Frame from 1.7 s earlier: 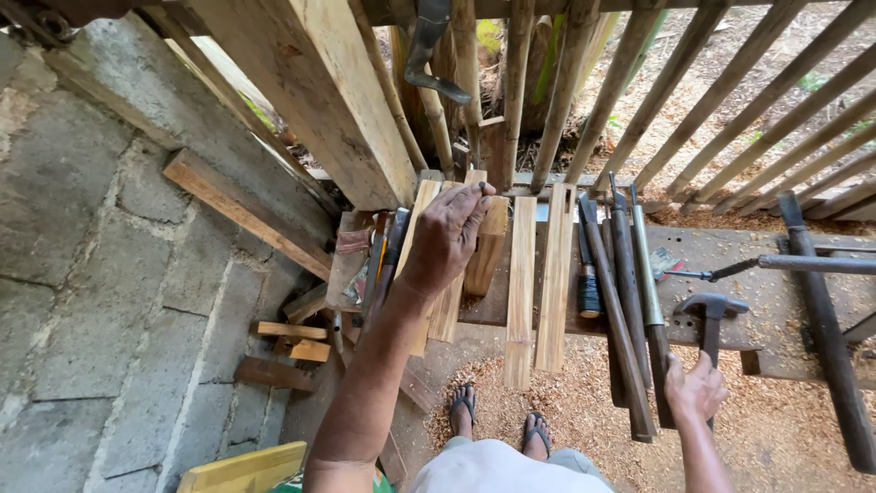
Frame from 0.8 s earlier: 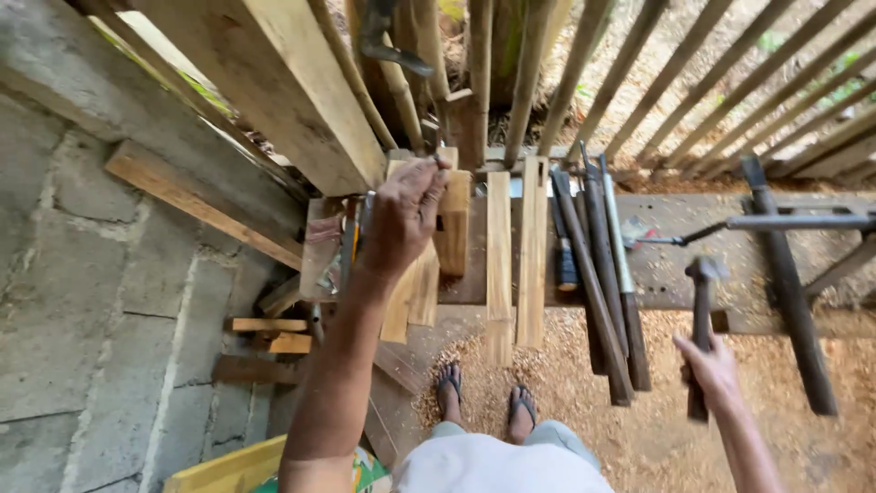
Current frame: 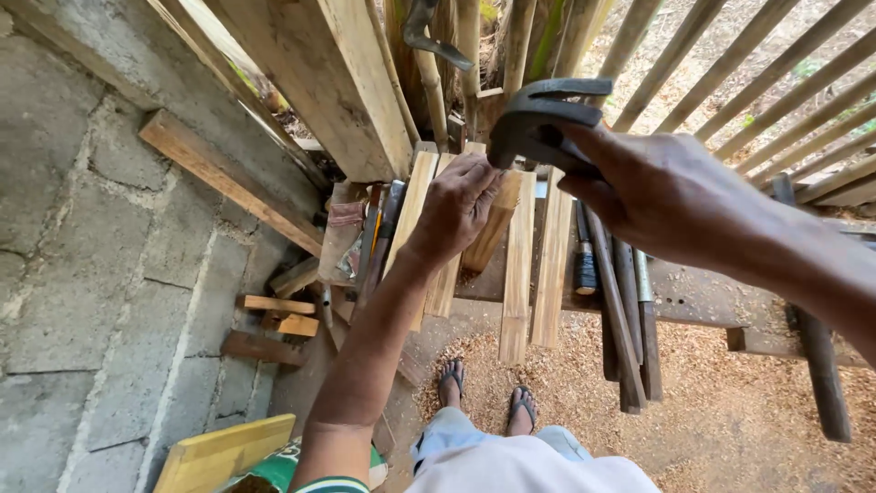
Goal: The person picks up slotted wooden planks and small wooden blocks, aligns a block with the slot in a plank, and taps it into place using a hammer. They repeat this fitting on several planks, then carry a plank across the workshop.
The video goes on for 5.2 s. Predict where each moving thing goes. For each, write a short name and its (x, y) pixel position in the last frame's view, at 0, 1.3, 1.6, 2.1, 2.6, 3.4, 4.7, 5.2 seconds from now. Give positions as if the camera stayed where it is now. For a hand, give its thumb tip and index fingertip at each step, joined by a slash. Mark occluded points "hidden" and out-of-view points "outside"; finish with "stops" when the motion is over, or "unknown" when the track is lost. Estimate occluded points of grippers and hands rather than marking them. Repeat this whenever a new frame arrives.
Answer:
claw hammer: (547, 134) (528, 218) (525, 224) (514, 241) (513, 311) (484, 314) (513, 249) (513, 249)
slotted wooden plank: (493, 223) (469, 226) (450, 238) (420, 246) (469, 224) (488, 281) stops
slotted wooden plank: (445, 281) (445, 281) (445, 281) (445, 281) (445, 281) (420, 281) (480, 243) (480, 241)
left hand: (503, 179)/(505, 167) (497, 180)/(492, 188) (501, 237)/(490, 221) (352, 221)/(377, 214) (453, 336)/(458, 336) (422, 331)/(377, 293) (482, 227)/(481, 212) (481, 226)/(480, 210)
right hand: (566, 186)/(553, 145) (479, 243)/(498, 208) (535, 213)/(511, 218) (496, 250)/(489, 228) (507, 314)/(473, 321) (459, 338)/(463, 305) (475, 264)/(487, 251) (477, 266)/(487, 251)

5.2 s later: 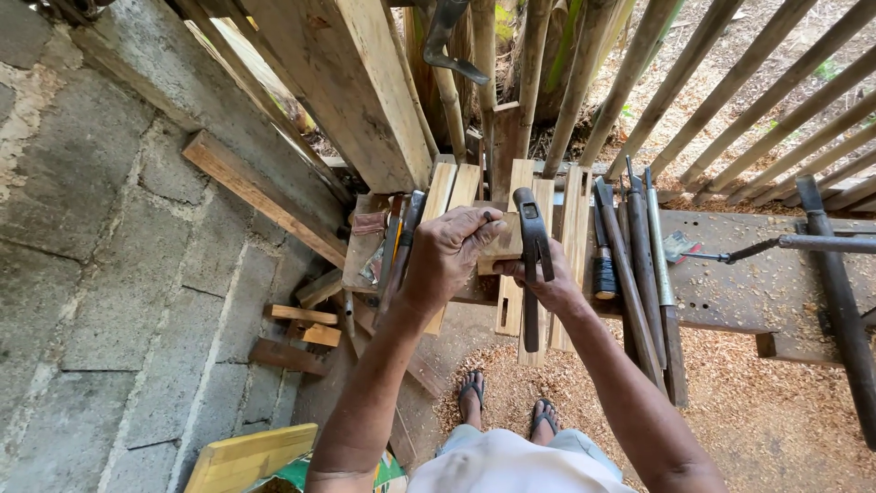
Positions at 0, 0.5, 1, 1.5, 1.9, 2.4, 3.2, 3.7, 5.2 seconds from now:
claw hammer: (532, 253) (537, 241) (536, 178) (536, 191) (547, 255) (464, 312) (532, 307) (541, 339) (488, 251)
slotted wooden plank: (500, 241) (494, 245) (490, 244) (489, 248) (488, 252) (434, 273) (467, 236) (471, 249) (471, 249)
slotted wooden plank: (463, 194) (463, 194) (463, 194) (463, 194) (463, 194) (463, 194) (463, 194) (343, 238) (405, 239)
left hand: (501, 226)/(500, 212) (498, 224)/(498, 210) (495, 226)/(499, 212) (499, 232)/(504, 217) (503, 244)/(498, 235) (414, 321)/(415, 310) (447, 333)/(450, 334) (425, 318)/(391, 303) (431, 223)/(435, 212)
right hand: (497, 269)/(507, 255) (509, 264)/(523, 224) (545, 211)/(543, 187) (562, 233)/(550, 214) (510, 275)/(520, 209) (448, 330)/(442, 314) (524, 311)/(493, 304) (535, 351)/(535, 326) (450, 258)/(461, 223)

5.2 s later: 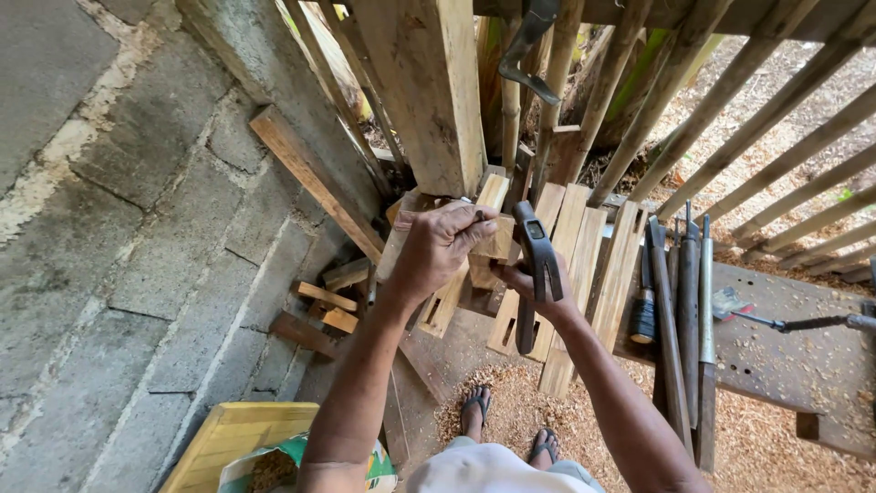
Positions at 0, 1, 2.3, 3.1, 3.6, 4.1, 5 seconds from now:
claw hammer: (535, 267) (536, 262) (529, 191) (512, 281) (485, 349) (537, 328) (529, 275)
slotted wooden plank: (493, 244) (481, 250) (467, 260) (484, 224) (477, 243) (478, 227) (464, 285)
slotted wooden plank: (458, 267) (458, 267) (458, 267) (458, 267) (458, 267) (458, 267) (483, 258)
left hand: (492, 230)/(496, 220) (493, 228)/(495, 217) (494, 230)/(504, 208) (488, 278)/(482, 265) (368, 307)/(381, 304) (452, 331)/(456, 334) (419, 267)/(435, 245)
right hand: (496, 268)/(513, 235) (497, 266)/(512, 228) (529, 216)/(529, 207) (481, 278)/(486, 249) (467, 354)/(439, 337) (521, 333)/(490, 316) (492, 286)/(503, 257)

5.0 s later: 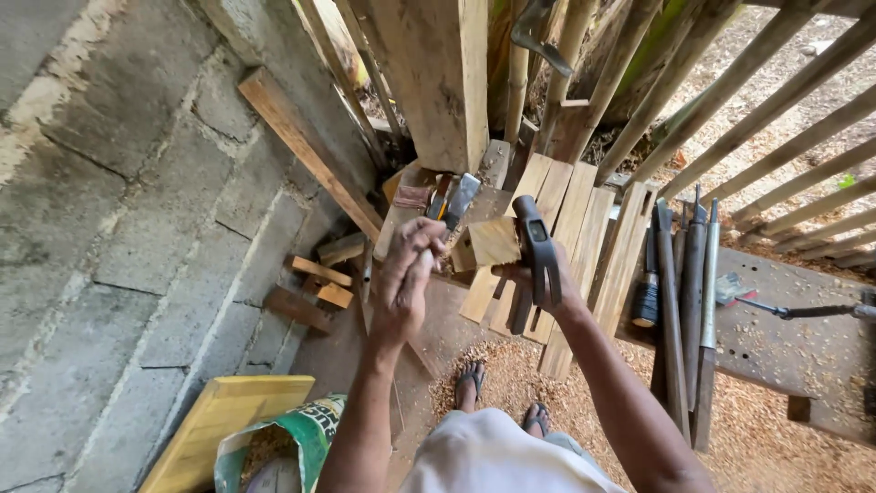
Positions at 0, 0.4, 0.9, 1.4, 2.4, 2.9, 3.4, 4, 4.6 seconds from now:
claw hammer: (535, 263) (511, 248) (507, 245) (506, 246) (550, 242) (512, 191) (504, 188) (537, 217) (489, 246)
slotted wooden plank: (490, 245) (467, 235) (461, 233) (460, 233) (460, 238) (465, 246) (467, 251) (465, 250) (456, 245)
left hand: (425, 254)/(443, 231) (468, 211)/(468, 196) (468, 207)/(463, 193) (466, 210)/(463, 195) (461, 213)/(464, 201) (462, 220)/(471, 199) (470, 225)/(474, 205) (469, 228)/(469, 213) (453, 226)/(456, 218)
right hand: (496, 273)/(508, 244) (475, 251)/(482, 222) (467, 252)/(476, 219) (467, 251)/(476, 212) (527, 239)/(531, 213) (493, 220)/(461, 202) (489, 211)/(464, 186) (502, 233)/(495, 202) (470, 256)/(469, 225)

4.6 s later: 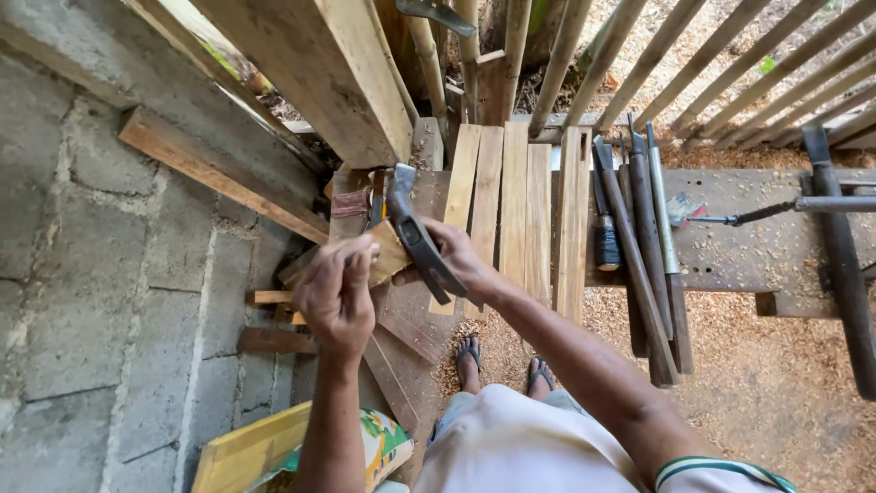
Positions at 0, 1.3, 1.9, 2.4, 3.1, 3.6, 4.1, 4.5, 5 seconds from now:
claw hammer: (420, 244) (440, 345) (592, 368) (574, 383) (563, 392) (588, 466) outside outside outside
slotted wooden plank: (383, 256) (385, 351) (445, 233) (445, 233) (445, 233) hidden hidden hidden hidden
left hand: (364, 249)/(365, 239) (393, 308)/(414, 303) (412, 235)/(408, 222) (382, 233)/(375, 220) (366, 229)/(370, 215) unknown
right hand: (403, 261)/(393, 227) (437, 357)/(408, 334) (570, 373)/(588, 355) (553, 389)/(570, 380) (549, 391)/(556, 380) (564, 460)/(575, 451) outside outside outside

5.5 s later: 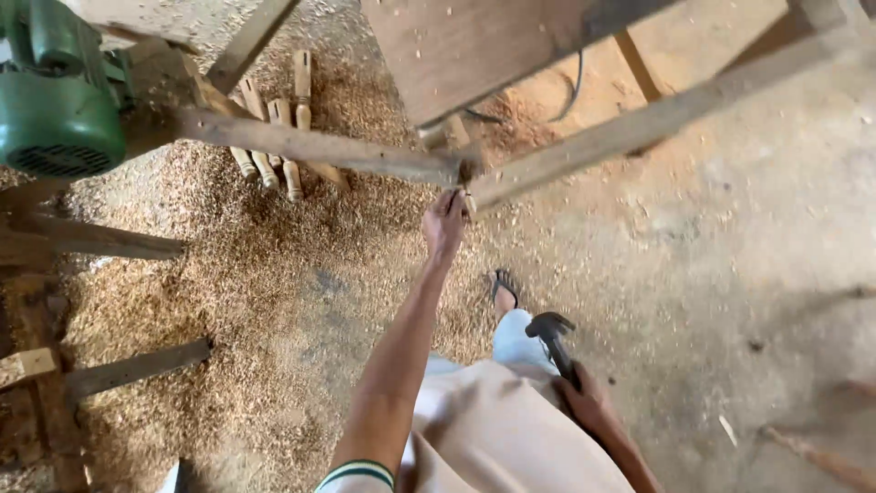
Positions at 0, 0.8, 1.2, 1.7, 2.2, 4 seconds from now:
claw hammer: (561, 356) (557, 242) (541, 197) (505, 212) (542, 224) hidden
left hand: (459, 189)/(461, 183) (453, 179)/(456, 175) (469, 182)/(467, 175) (469, 190)/(469, 180) (470, 189)/(466, 195) outside
right hand: (560, 369)/(570, 357) (551, 266)/(564, 240) (530, 229)/(541, 201) (508, 236)/(515, 220) (555, 233)/(548, 212) (407, 407)/(412, 385)

